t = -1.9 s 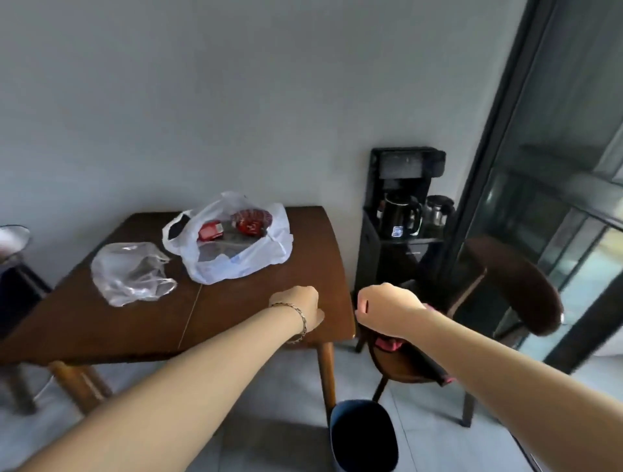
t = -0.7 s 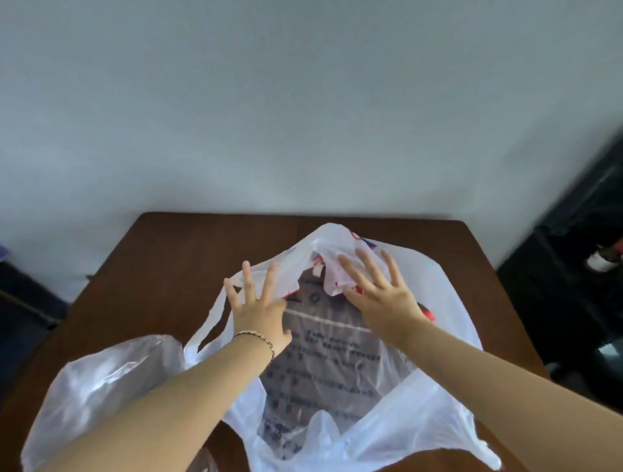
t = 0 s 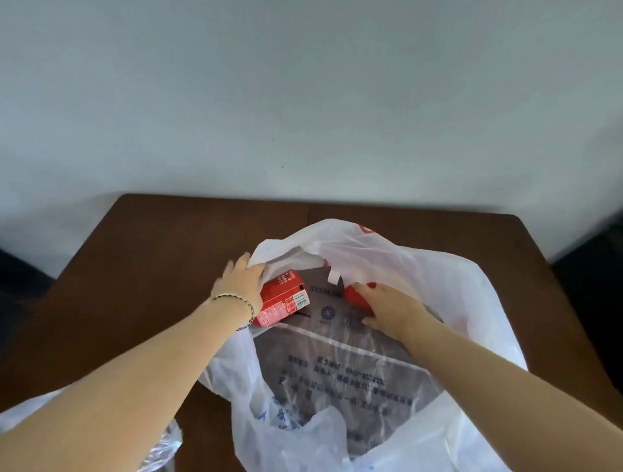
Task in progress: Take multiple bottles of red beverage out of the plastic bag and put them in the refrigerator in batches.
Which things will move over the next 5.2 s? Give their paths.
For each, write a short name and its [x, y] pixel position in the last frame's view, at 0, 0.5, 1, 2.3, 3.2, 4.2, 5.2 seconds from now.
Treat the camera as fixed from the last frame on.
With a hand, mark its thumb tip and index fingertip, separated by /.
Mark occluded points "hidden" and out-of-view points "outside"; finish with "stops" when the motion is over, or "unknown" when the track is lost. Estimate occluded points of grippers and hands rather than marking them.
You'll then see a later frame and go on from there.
red juice bottle with white cap: [280, 298] [279, 298] [290, 315] hidden outside hidden hidden
red juice bottle with white cap: [364, 297] [349, 384] [357, 392] [407, 432] [431, 429] hidden hidden
red juice bottle with white cap: [469, 357] [469, 357] [469, 357] [462, 349] outside hidden hidden
left hand: [251, 291]/[262, 263] [276, 327]/[261, 279] [278, 328]/[265, 311] [400, 410]/[394, 378] [449, 414]/[423, 344] unknown
right hand: [361, 314]/[348, 276] [327, 407]/[334, 353] [332, 407]/[353, 351] [461, 353]/[468, 310] outside unknown

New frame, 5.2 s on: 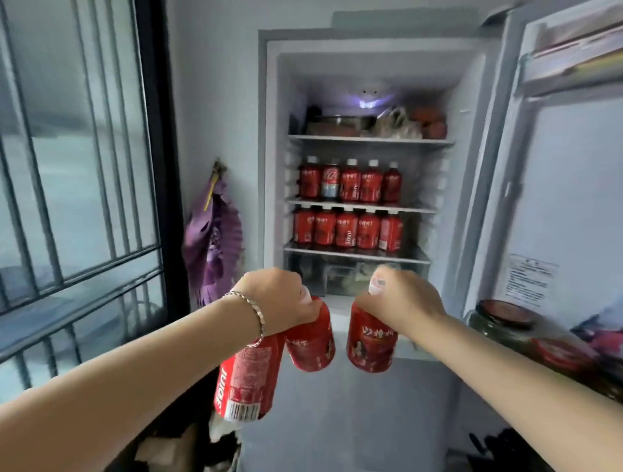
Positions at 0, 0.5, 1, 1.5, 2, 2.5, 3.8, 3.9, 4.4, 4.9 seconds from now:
red juice bottle with white cap: [248, 374] [314, 253] [315, 210] [317, 216] [318, 206] [316, 195] [312, 174] stops
red juice bottle with white cap: [311, 337] [357, 220] [351, 188] [351, 191] [353, 188] [348, 189] [337, 178] stops
red juice bottle with white cap: [372, 331] [401, 189] [407, 184] [404, 181] [399, 178] stops
gray refrigerator door with magnets: [560, 214] [560, 214] [560, 214] [560, 214] [560, 214] [560, 214] [560, 214] [560, 214] [560, 214] outside
left hand: [318, 289]/[290, 299] [371, 183]/[351, 188] [361, 154]/[348, 156] [358, 156]/[342, 159] [364, 150]/[344, 150] [348, 140]/[336, 146] [332, 174]/[331, 171] [337, 180]/[334, 185] [373, 228]/[367, 232] [556, 283]/[537, 285]
right hand: [359, 289]/[376, 294] [401, 161]/[409, 166] [399, 161]/[420, 161] [395, 192]/[421, 175] [341, 179]/[348, 159] [339, 173]/[352, 157] [347, 183]/[348, 183] [350, 188]/[350, 191] [404, 219]/[413, 223] outside

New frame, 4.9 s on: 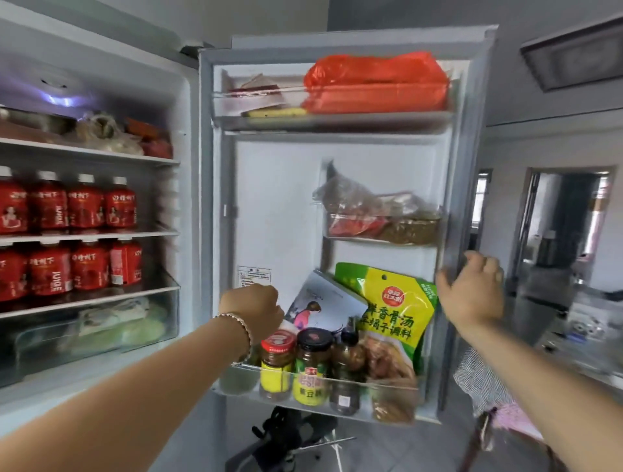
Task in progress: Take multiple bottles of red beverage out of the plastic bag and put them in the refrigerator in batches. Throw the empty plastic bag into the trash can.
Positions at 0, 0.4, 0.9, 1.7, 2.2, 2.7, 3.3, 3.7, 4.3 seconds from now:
gray refrigerator door with magnets: [343, 234] [346, 225] [362, 248] outside outside outside outside hidden hidden
left hand: [278, 297]/[267, 302] [284, 307]/[278, 311] [285, 319]/[280, 335] outside outside outside unknown
right hand: [445, 270]/[469, 260] [438, 259]/[459, 258] [453, 291]/[483, 276] outside outside outside outside unknown

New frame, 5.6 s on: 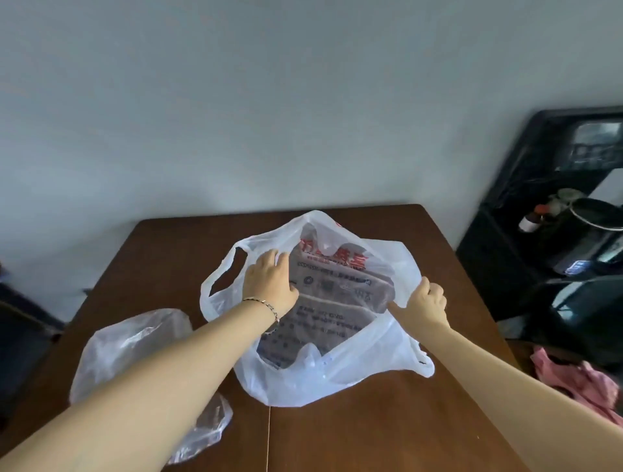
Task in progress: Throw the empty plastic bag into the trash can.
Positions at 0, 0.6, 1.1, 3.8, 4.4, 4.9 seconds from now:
large white plastic bag: [319, 309] [300, 287] [376, 299] outside outside outside
left hand: [293, 282]/[285, 254] [317, 293]/[323, 291] [363, 319]/[386, 225] outside outside outside
right hand: [385, 297]/[420, 276] [323, 279]/[336, 282] [407, 311]/[379, 289] outside outside outside

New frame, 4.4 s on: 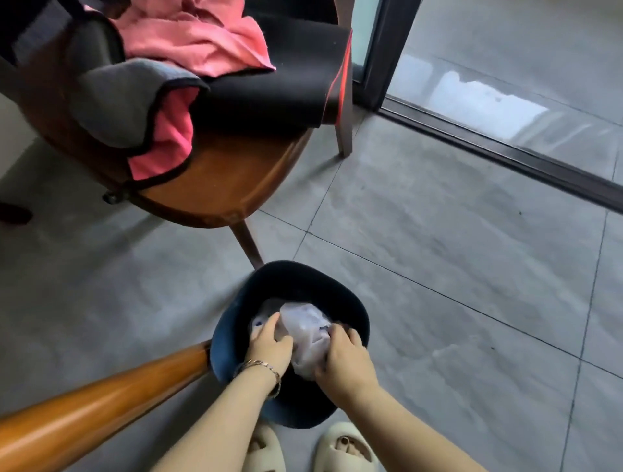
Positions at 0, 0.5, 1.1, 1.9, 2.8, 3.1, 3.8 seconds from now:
large white plastic bag: [300, 336] [312, 344] [312, 344] [312, 344] [312, 344] [312, 344] hidden
left hand: [289, 335]/[283, 307] [296, 308]/[300, 312] unknown
right hand: [317, 354]/[328, 329] [362, 361]/[361, 340] unknown

